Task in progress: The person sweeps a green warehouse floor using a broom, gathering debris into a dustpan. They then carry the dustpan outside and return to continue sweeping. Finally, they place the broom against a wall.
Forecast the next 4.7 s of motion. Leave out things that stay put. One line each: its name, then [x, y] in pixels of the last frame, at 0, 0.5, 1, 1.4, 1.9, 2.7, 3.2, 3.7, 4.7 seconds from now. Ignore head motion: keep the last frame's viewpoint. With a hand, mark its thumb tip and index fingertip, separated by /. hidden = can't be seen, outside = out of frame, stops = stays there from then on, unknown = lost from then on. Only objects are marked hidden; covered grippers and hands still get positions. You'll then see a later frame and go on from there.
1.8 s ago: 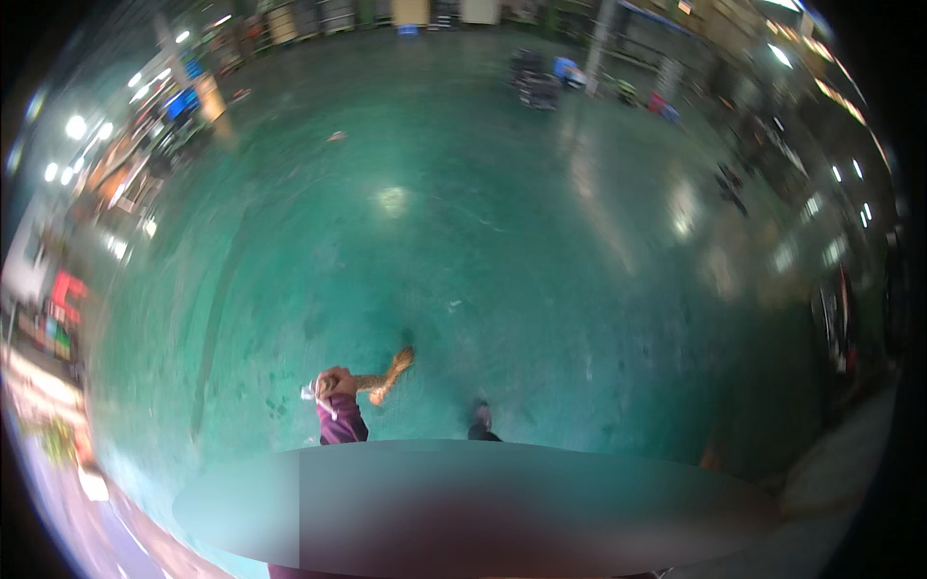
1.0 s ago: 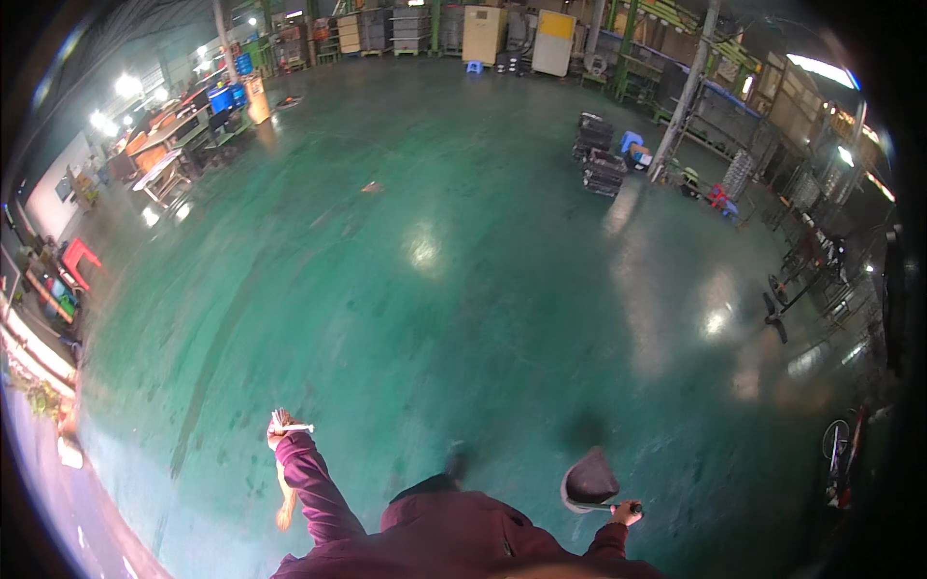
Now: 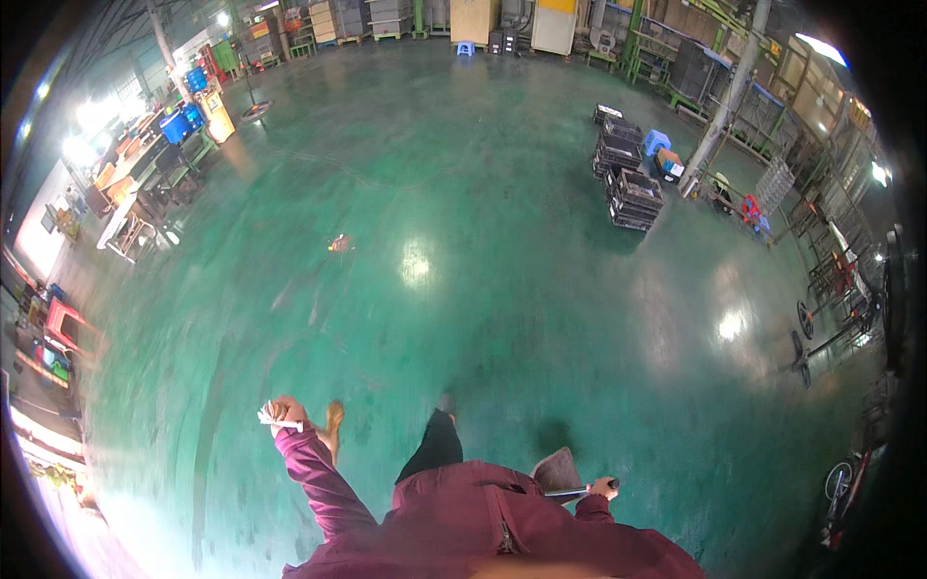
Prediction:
straw broom with white string on handle: [322, 433] [303, 268] [339, 246] [324, 240] [318, 191] [337, 200] [345, 162] [333, 145] [343, 150]
gray long-handled dustpan: [558, 475] [516, 301] [456, 177] [387, 144] [339, 148] [328, 159] [325, 157] [325, 150] [323, 146]
small pile of debris: [340, 245] [340, 245] [340, 245] [340, 245] [340, 245] [340, 245] [337, 225] [334, 206] [338, 207]
left hand: [277, 418]/[272, 419] [276, 280]/[275, 277] [357, 249]/[356, 254] [348, 229]/[348, 230] [337, 183]/[337, 186] [373, 175]/[368, 186] [383, 140]/[375, 156] [369, 122]/[358, 137] [375, 128]/[367, 143]
right hand: [613, 479]/[607, 481] [575, 296]/[576, 295] [488, 161]/[490, 156] [417, 119]/[416, 115] [369, 122]/[367, 119] [344, 137]/[343, 135] [339, 136]/[337, 133] stops

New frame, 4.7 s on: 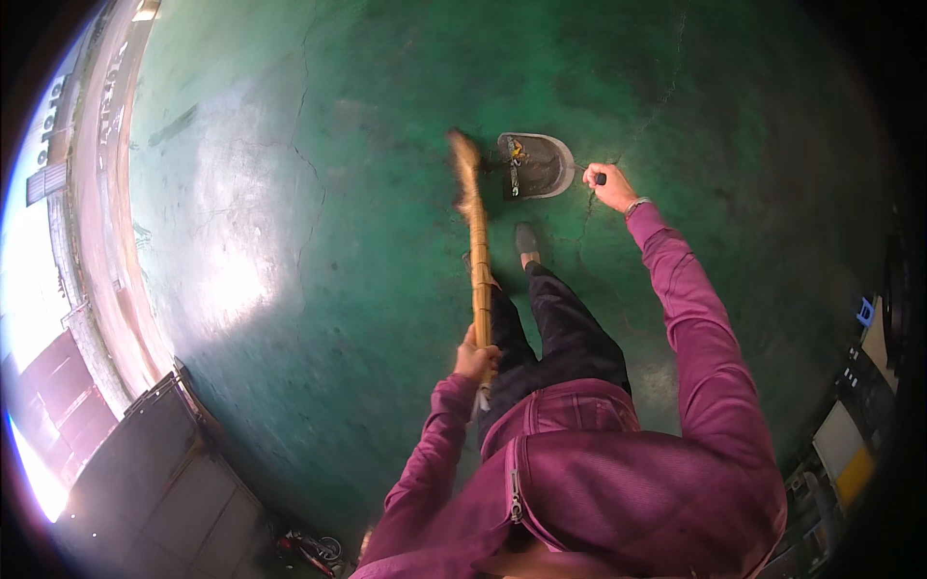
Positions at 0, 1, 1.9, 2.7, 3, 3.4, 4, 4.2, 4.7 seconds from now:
straw broom with white string on handle: [479, 253] [472, 274] [499, 237] [501, 257] [418, 312] [438, 313] [471, 276] [489, 240] [570, 306]
gray long-handled dustpan: [537, 165] [548, 164] [562, 159] [574, 160] [573, 164] [568, 180] [585, 191] [592, 189] [603, 190]
small pile of debris: [516, 159] [524, 157] [546, 156] stops
left hand: [497, 353]/[482, 320] [466, 418]/[449, 379] [473, 328]/[471, 296] [481, 391]/[471, 352] [447, 419]/[432, 397] [466, 394]/[449, 373] [485, 381]/[466, 345] [512, 328]/[490, 296] [584, 426]/[560, 396]
right hand: [597, 184]/[596, 182] [610, 178]/[609, 177] [623, 184]/[624, 181] [646, 186]/[643, 182] [650, 186]/[648, 183] [657, 196]/[654, 195] [655, 189]/[651, 188] stops

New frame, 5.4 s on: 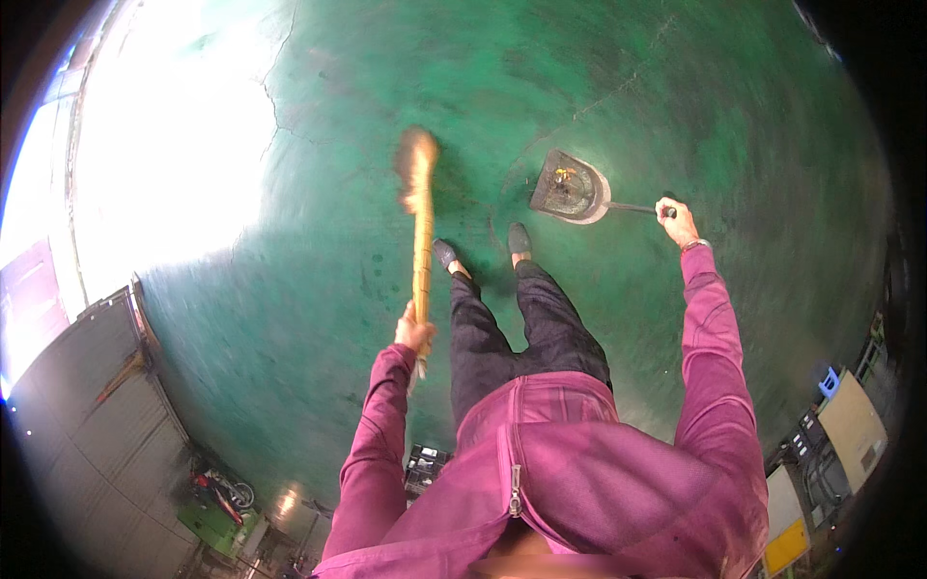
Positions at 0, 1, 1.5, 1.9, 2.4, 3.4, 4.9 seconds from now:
straw broom with white string on handle: [423, 239] [499, 225] [379, 252] [325, 336] [319, 321] [215, 148] [175, 240]
gray long-handled dustpan: [571, 190] [566, 172] [553, 180] [526, 190] [466, 178] [318, 67] [272, 79]
small pile of debris: [562, 179] [555, 161] [548, 169] [525, 186] [472, 174] [314, 63] [274, 77]
left hand: [432, 330]/[419, 301] [455, 308]/[460, 280] [365, 357]/[362, 341] [335, 347]/[338, 350] [317, 316]/[319, 314] [229, 180]/[227, 177] [179, 225]/[179, 233]
right hand: [664, 217]/[661, 215] [630, 224]/[627, 218] [618, 210]/[619, 211] [603, 206]/[601, 201] [551, 206]/[554, 202] [378, 50]/[376, 49] [296, 26]/[300, 29]

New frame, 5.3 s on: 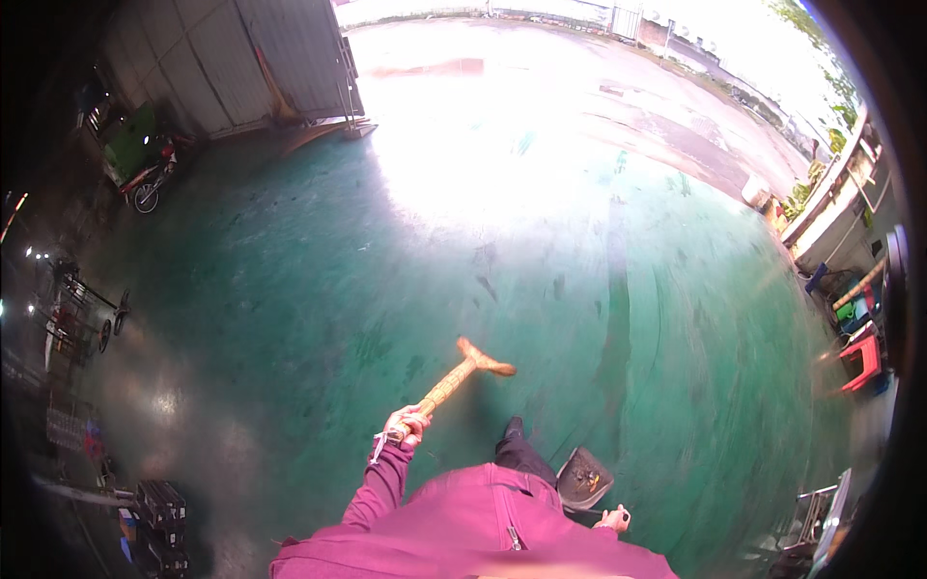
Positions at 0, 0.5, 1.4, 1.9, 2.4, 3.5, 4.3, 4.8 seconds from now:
straw broom with white string on handle: [446, 386] [389, 308] [465, 142] [464, 111] [506, 94] [518, 76] [513, 56] [508, 67]
gray long-handled dustpan: [584, 481] [606, 359] [576, 263] [579, 197] [585, 187] [592, 132] [574, 122] [556, 113]
small pile of debris: [588, 479] [610, 349] [582, 245] [581, 180] [587, 169] [590, 117] [573, 108] [555, 101]
left hand: [417, 405]/[431, 413] [374, 301]/[377, 306] [432, 140]/[448, 149] [458, 103]/[458, 103] [497, 88]/[499, 92] [529, 78]/[527, 77] [525, 54]/[523, 56] [518, 70]/[517, 70]
right hand: [624, 510]/[623, 507] [651, 367]/[652, 366] [604, 205]/[605, 205] [596, 157]/[597, 159] [599, 133]/[600, 135] [602, 88]/[605, 91] [585, 82]/[586, 83] [568, 78]/[568, 78]

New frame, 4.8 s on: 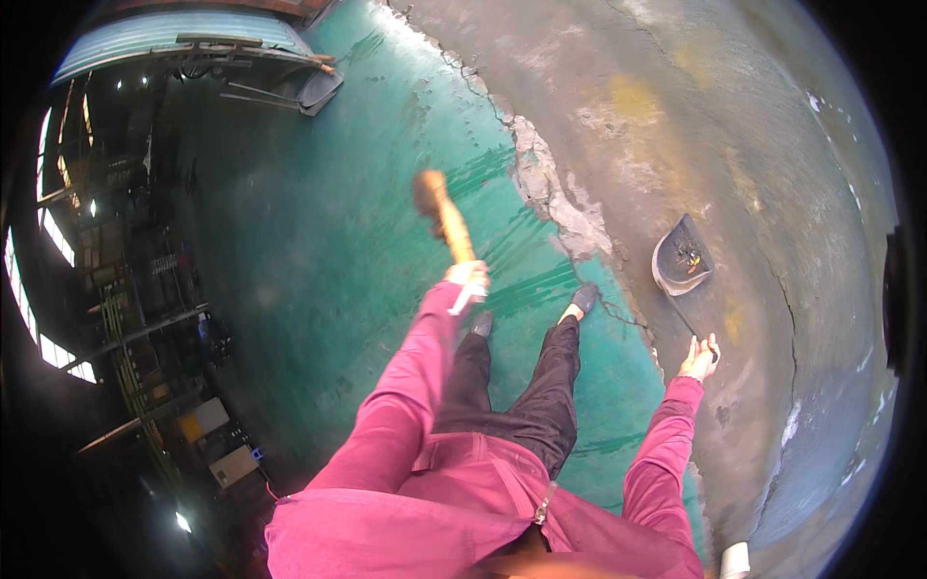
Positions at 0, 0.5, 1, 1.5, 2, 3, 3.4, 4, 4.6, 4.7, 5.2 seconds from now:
straw broom with white string on handle: [455, 234] [539, 156] [291, 290] [327, 181] [283, 126] [348, 43] [281, 58] [252, 126] [258, 41] [260, 49] [266, 18]
small pile of debris: [690, 259] [676, 248] [668, 256] [668, 256] [668, 256] hidden hidden hidden hidden hidden hidden
left hand: [485, 265]/[474, 269] [487, 208]/[520, 205] [312, 319]/[306, 325] [353, 200]/[351, 206] [277, 176]/[281, 181] [351, 65]/[355, 66] [271, 93]/[276, 95] [267, 119]/[263, 124] [255, 56]/[262, 58] [261, 59]/[266, 65] [266, 30]/[271, 29]
right hand: [706, 344]/[712, 340] [696, 314]/[708, 310] [714, 360]/[732, 363] [569, 372]/[578, 364] [535, 145]/[538, 136] [495, 88]/[505, 87] [467, 55]/[473, 55] [410, 37]/[420, 38] [352, 3]/[360, 2] [359, 4]/[367, 4] outside

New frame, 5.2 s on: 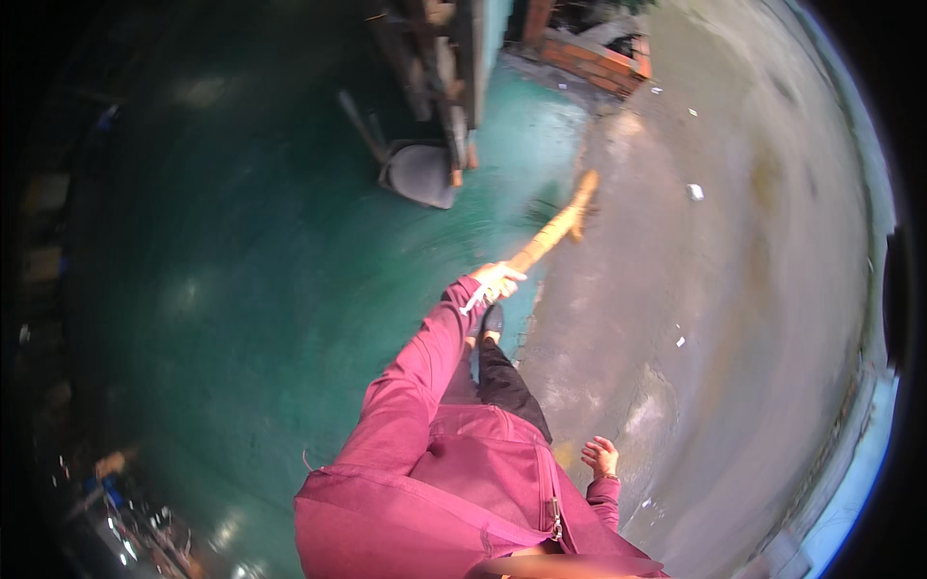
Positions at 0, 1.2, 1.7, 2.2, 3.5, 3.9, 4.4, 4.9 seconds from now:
straw broom with white string on handle: [546, 239] [429, 320] [310, 368] [236, 423] [124, 128] outside outside hidden
left hand: [522, 277]/[523, 274] [424, 363]/[426, 361] [305, 408]/[310, 410] [235, 416]/[237, 419] [125, 130]/[124, 134] [179, 0]/[175, 5] outside unknown
right hand: [596, 446]/[596, 437] [565, 384]/[562, 376] [490, 381]/[487, 372] [417, 267]/[419, 262] [304, 144]/[304, 148] [300, 50]/[311, 43] outside outside

